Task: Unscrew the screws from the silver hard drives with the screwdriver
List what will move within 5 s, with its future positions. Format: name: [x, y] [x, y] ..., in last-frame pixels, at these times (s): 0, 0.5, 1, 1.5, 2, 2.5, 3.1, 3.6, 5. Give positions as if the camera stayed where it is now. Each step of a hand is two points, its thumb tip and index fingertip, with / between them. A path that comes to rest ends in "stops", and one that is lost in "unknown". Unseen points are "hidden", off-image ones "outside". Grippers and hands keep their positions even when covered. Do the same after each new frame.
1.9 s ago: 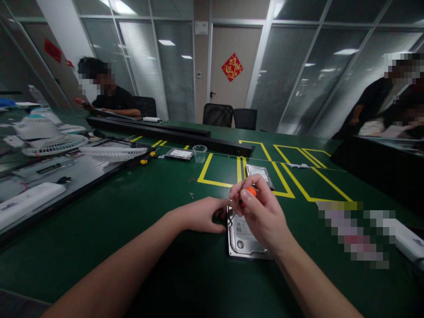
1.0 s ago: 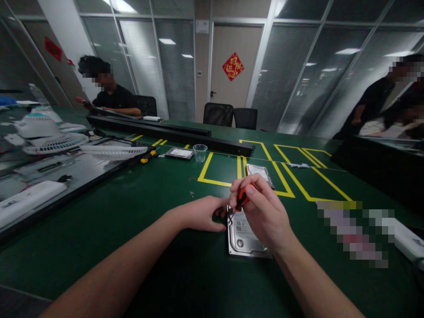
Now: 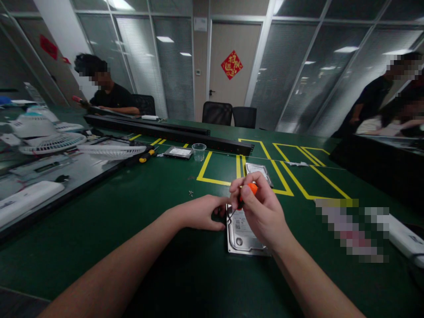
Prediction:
orange and black screwdriver: [248, 192] [252, 189] [279, 201] [280, 204] [259, 221] [260, 222] [278, 214] [276, 220] [273, 222]
small silver screw: hidden hidden hidden [191, 191] [213, 200] [246, 214] [260, 212] [261, 223] [259, 225]
left hand: [225, 228]/[232, 213] [224, 230]/[234, 211] [187, 191]/[188, 190] [189, 190]/[188, 193] [247, 215]/[246, 215] [246, 213]/[245, 215] [224, 190]/[224, 193] [221, 190]/[221, 192] [221, 190]/[220, 193]
right hand: [242, 186]/[246, 188] [248, 185]/[243, 190] [269, 199]/[270, 200] [270, 203]/[272, 204] [251, 221]/[245, 216] [253, 220]/[249, 219] [265, 215]/[261, 215] [266, 225]/[261, 226] [266, 226]/[261, 228]

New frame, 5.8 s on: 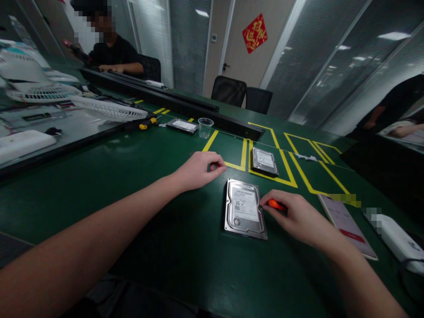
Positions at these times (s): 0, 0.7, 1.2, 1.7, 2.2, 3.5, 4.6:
orange and black screwdriver: [275, 205] [279, 202] [315, 189] [309, 190] [308, 189] [301, 191] [302, 189]
left hand: [224, 169]/[223, 172] [224, 170]/[223, 173] [219, 192]/[233, 186] [219, 195]/[235, 189] stops
right hand: [266, 207]/[260, 207] [267, 204]/[264, 204] [355, 176]/[319, 179] [344, 178]/[310, 179] [345, 175]/[307, 175] [318, 178]/[316, 179] [319, 178]/[313, 175]

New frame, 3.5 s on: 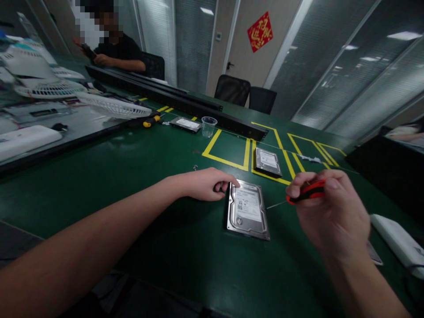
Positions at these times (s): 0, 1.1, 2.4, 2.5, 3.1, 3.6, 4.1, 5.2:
right hand: [325, 180]/[322, 180] [326, 180]/[320, 177] [340, 178]/[315, 174] [329, 181]/[317, 176] [323, 183]/[318, 176] [327, 181]/[316, 175] [332, 181]/[314, 175] [333, 181]/[313, 179]

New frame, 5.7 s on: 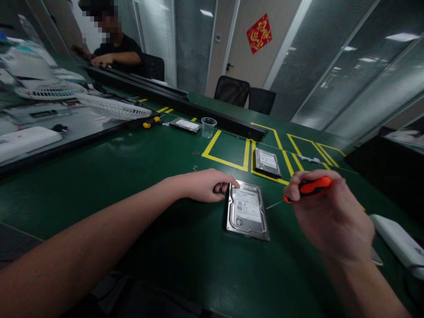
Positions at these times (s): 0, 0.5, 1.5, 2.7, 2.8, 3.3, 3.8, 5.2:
orange and black screwdriver: [307, 189] [308, 190] [308, 190] [308, 192] [307, 191] [308, 191] [320, 207] [269, 218]
left hand: [222, 197]/[239, 189] [222, 197]/[239, 189] [222, 197]/[240, 189] [222, 197]/[239, 189] [222, 197]/[239, 189] [222, 197]/[240, 189] [217, 180]/[228, 172] [200, 166]/[195, 167]
right hand: [338, 179]/[313, 177] [335, 181]/[314, 180] [341, 179]/[314, 178] [335, 184]/[315, 182] [330, 183]/[317, 177] [337, 181]/[313, 181] [288, 209]/[292, 198] [249, 230]/[257, 218]

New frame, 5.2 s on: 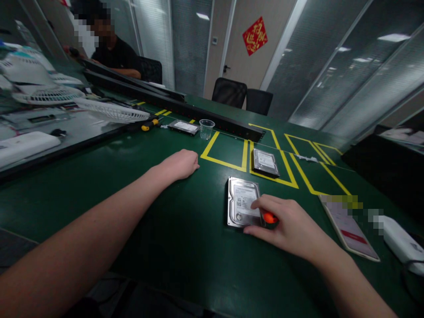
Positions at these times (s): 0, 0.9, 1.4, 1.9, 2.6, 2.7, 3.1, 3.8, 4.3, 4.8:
orange and black screwdriver: [268, 217] [265, 216] [267, 217] [254, 231] [252, 236] [251, 236] stops
small silver screw: hidden hidden [246, 195] [239, 207] [230, 223] [230, 223] [230, 223] hidden hidden hidden
left hand: [199, 167]/[194, 169] [251, 200]/[244, 200] [245, 198]/[246, 198] [236, 169]/[232, 174] [229, 164]/[226, 169] stops
right hand: [248, 230]/[256, 217] [250, 205]/[246, 198] [254, 207]/[246, 199] [241, 223]/[233, 217] [241, 228]/[229, 223] stops

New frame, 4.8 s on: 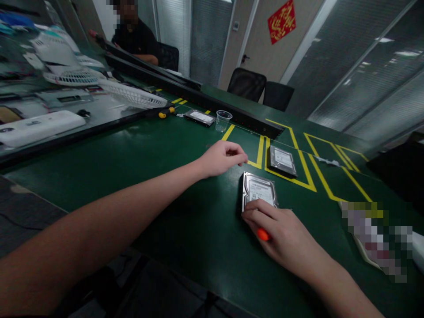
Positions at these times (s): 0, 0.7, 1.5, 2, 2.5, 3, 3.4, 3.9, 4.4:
orange and black screwdriver: [262, 233] [261, 230] [261, 229] [286, 220] [324, 206] [304, 201] [302, 200] [299, 198] [276, 187]
left hand: [249, 159]/[245, 164] [249, 159]/[245, 165] [249, 160]/[246, 164] [240, 178]/[247, 177] [233, 193]/[252, 182] [234, 194]/[252, 183] [235, 195]/[253, 183] [235, 195]/[253, 182] [235, 195]/[250, 188]

